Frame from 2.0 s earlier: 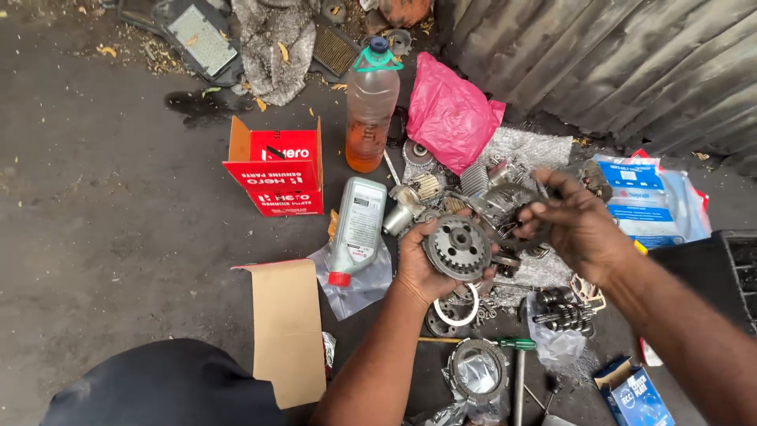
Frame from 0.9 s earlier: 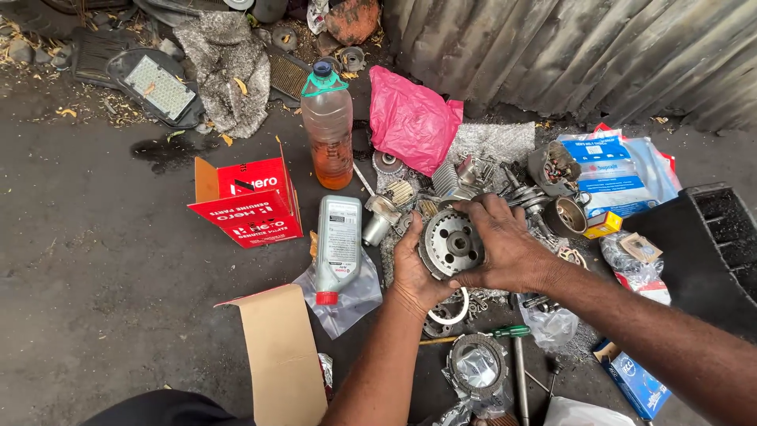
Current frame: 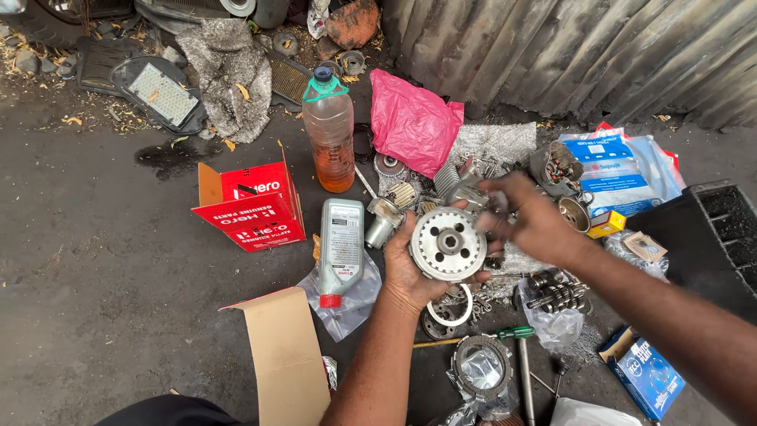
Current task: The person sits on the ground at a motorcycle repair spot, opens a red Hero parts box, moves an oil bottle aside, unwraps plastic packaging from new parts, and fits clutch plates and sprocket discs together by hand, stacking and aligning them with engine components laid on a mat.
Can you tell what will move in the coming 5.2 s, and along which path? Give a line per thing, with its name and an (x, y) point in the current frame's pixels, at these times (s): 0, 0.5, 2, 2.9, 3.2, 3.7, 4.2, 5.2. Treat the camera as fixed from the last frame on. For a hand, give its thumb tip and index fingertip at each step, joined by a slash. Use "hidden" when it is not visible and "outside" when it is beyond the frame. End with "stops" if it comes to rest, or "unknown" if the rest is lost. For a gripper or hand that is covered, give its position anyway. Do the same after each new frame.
toothed metal clutch hub: (448, 244) (455, 237) (414, 241) (417, 265) (457, 284) (419, 263) (457, 276) (454, 282)
dark clutch friction plate: (483, 211) (456, 237) (412, 243) (415, 266) hidden hidden hidden hidden
dark clutch friction plate: (481, 367) (481, 367) (481, 367) (507, 294) (458, 283) (421, 261) (462, 270) (450, 282)
shiny steel clutch ring: (450, 304) (450, 304) (450, 304) (450, 304) (450, 304) (450, 304) (452, 297) (458, 281)
left hand: (402, 210)/(463, 203) (408, 211)/(457, 201) (395, 221)/(423, 201) (406, 236)/(433, 231) (431, 247)/(471, 252) (396, 241)/(441, 228) (425, 253)/(492, 241) (433, 253)/(473, 246)
right hand: (485, 230)/(481, 189) (470, 268)/(451, 194) (474, 325)/(485, 308) (532, 296)/(533, 296) (482, 280)/(480, 278) (506, 308)/(503, 308) (494, 271)/(480, 273) (463, 290)/(480, 259)

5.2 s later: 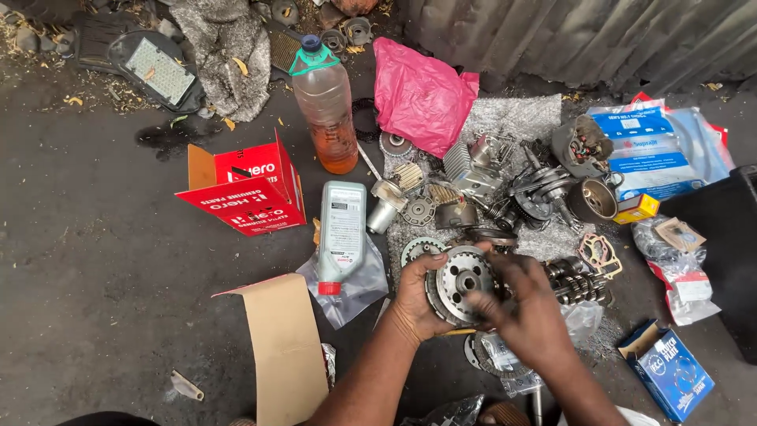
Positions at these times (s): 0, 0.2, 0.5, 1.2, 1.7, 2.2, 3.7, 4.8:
left hand: (442, 253)/(488, 245) (443, 250)/(482, 249) (441, 243)/(485, 249) stops
right hand: (474, 293)/(495, 258) (451, 325)/(489, 248) (446, 327)/(491, 252) (443, 328)/(493, 250) (443, 329)/(493, 254) (443, 332)/(492, 254) (443, 334)/(498, 251) (448, 336)/(490, 252)

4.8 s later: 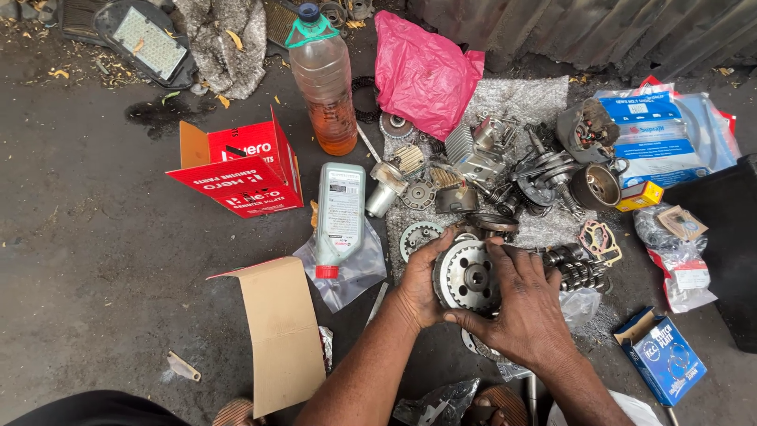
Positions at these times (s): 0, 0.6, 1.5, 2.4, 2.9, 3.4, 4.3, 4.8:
right hand: (449, 324)/(494, 239) (495, 276)/(500, 250) (440, 325)/(488, 245) (434, 322)/(489, 247) (436, 321)/(490, 246) (443, 327)/(491, 242) (437, 325)/(495, 244) (445, 327)/(493, 242)

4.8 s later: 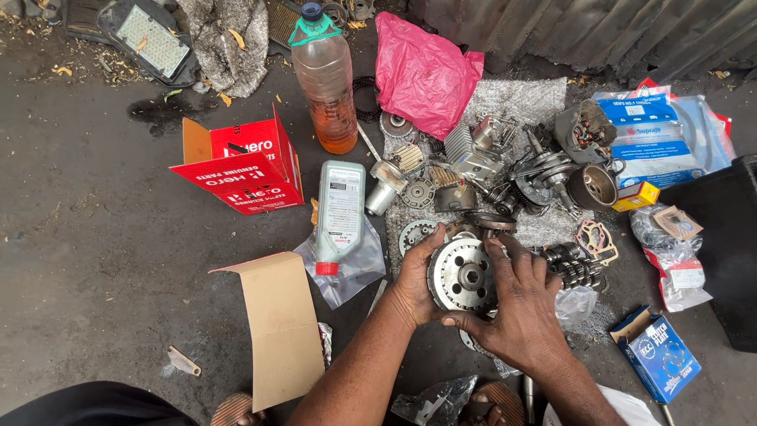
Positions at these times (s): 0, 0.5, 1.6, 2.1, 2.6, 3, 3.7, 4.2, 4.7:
toothed metal clutch hub: (465, 277) (473, 281) (475, 280) (474, 278) (476, 279) (476, 280) (478, 277) (483, 280) (481, 289)
shiny steel clutch ring: (466, 276) (478, 280) (481, 279) (479, 277) (478, 278) (477, 279) (478, 277) (483, 280) (482, 289)
left hand: (437, 221)/(478, 235) (462, 222)/(502, 249) (442, 218)/(493, 238) (439, 216)/(488, 234) (443, 219)/(490, 240) (451, 228)/(486, 237) (435, 220)/(486, 230) (441, 219)/(494, 236) (479, 239)/(504, 259)
right hand: (446, 323)/(495, 239) (469, 327)/(487, 236) (457, 327)/(491, 236) (455, 324)/(496, 237) (453, 326)/(495, 241) (452, 326)/(497, 241) (466, 327)/(564, 238) (466, 327)/(550, 236) (472, 328)/(486, 249)

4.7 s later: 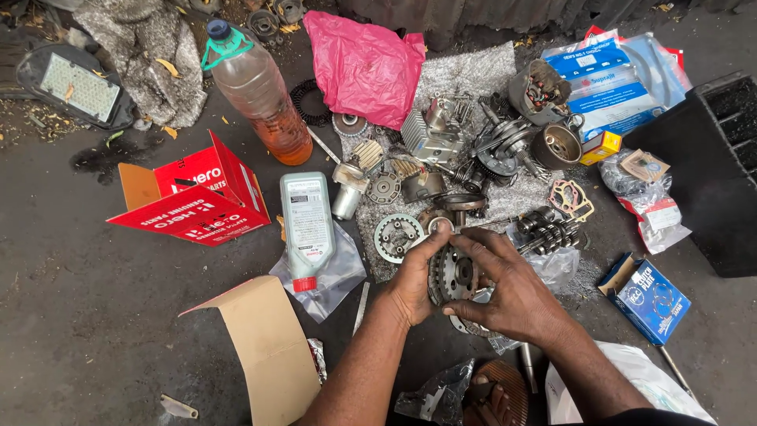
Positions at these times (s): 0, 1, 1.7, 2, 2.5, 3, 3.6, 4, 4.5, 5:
toothed metal clutch hub: (451, 276) (384, 255) (410, 279) (394, 257) (356, 244) (366, 255) (404, 266) stops
dark clutch friction plate: hidden (491, 295) (454, 245) (452, 224) (449, 233) stops
shiny steel clutch ring: (452, 276) (383, 256) (410, 279) (394, 257) (356, 244) hidden hidden hidden hidden hidden
shiny steel clutch ring: hidden (422, 258) (422, 258) (422, 258) (430, 259) (423, 260) (403, 266) stops
left hand: (440, 226)/(470, 241) (366, 228)/(403, 216) (375, 243)/(438, 245) (353, 229)/(424, 219) (312, 220)/(378, 199) (324, 226)/(390, 216) (369, 233)/(407, 232) (366, 230)/(408, 233) (367, 228)/(410, 233) (367, 229)/(415, 231)
right hand: (447, 317)/(448, 235) (517, 291)/(520, 284) (492, 239)/(492, 236) (491, 220)/(491, 217) (446, 249)/(449, 238) (449, 242)/(452, 231) (388, 317)/(407, 229) (392, 318)/(406, 229) (394, 321)/(406, 229) (396, 322)/(428, 208)

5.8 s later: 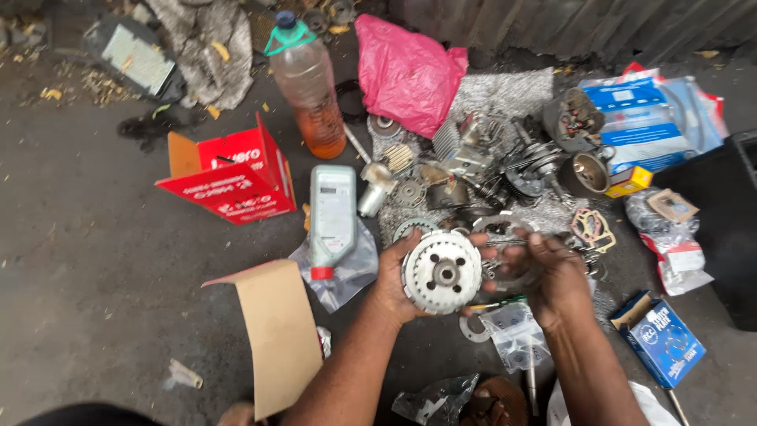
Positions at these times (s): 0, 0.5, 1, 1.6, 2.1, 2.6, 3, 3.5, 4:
toothed metal clutch hub: (442, 272) (442, 264) (361, 220) (383, 244) (421, 265) (428, 271) (438, 266) (471, 263) (476, 253)
dark clutch friction plate: (506, 252) (442, 263) (361, 220) (382, 244) (416, 267) hidden hidden hidden hidden
round clutch pressure plate: (415, 234) (420, 238) (424, 241) (443, 213) (446, 261) (452, 261) (446, 266) (474, 260) (489, 250)
left hand: (407, 224)/(481, 235) (408, 221)/(455, 230) (325, 198)/(370, 179) (369, 216)/(391, 212) (424, 224)/(445, 229) (442, 223)/(460, 243) (441, 218)/(466, 234) (460, 254)/(461, 242) (499, 290)/(468, 214)
right hand: (535, 233)/(523, 229) (433, 304)/(447, 235) (435, 256)/(443, 228) (435, 234)/(453, 213) (436, 296)/(455, 240) (445, 287)/(459, 228) (439, 296)/(452, 236) (499, 262)/(488, 242) (475, 277)/(483, 221)

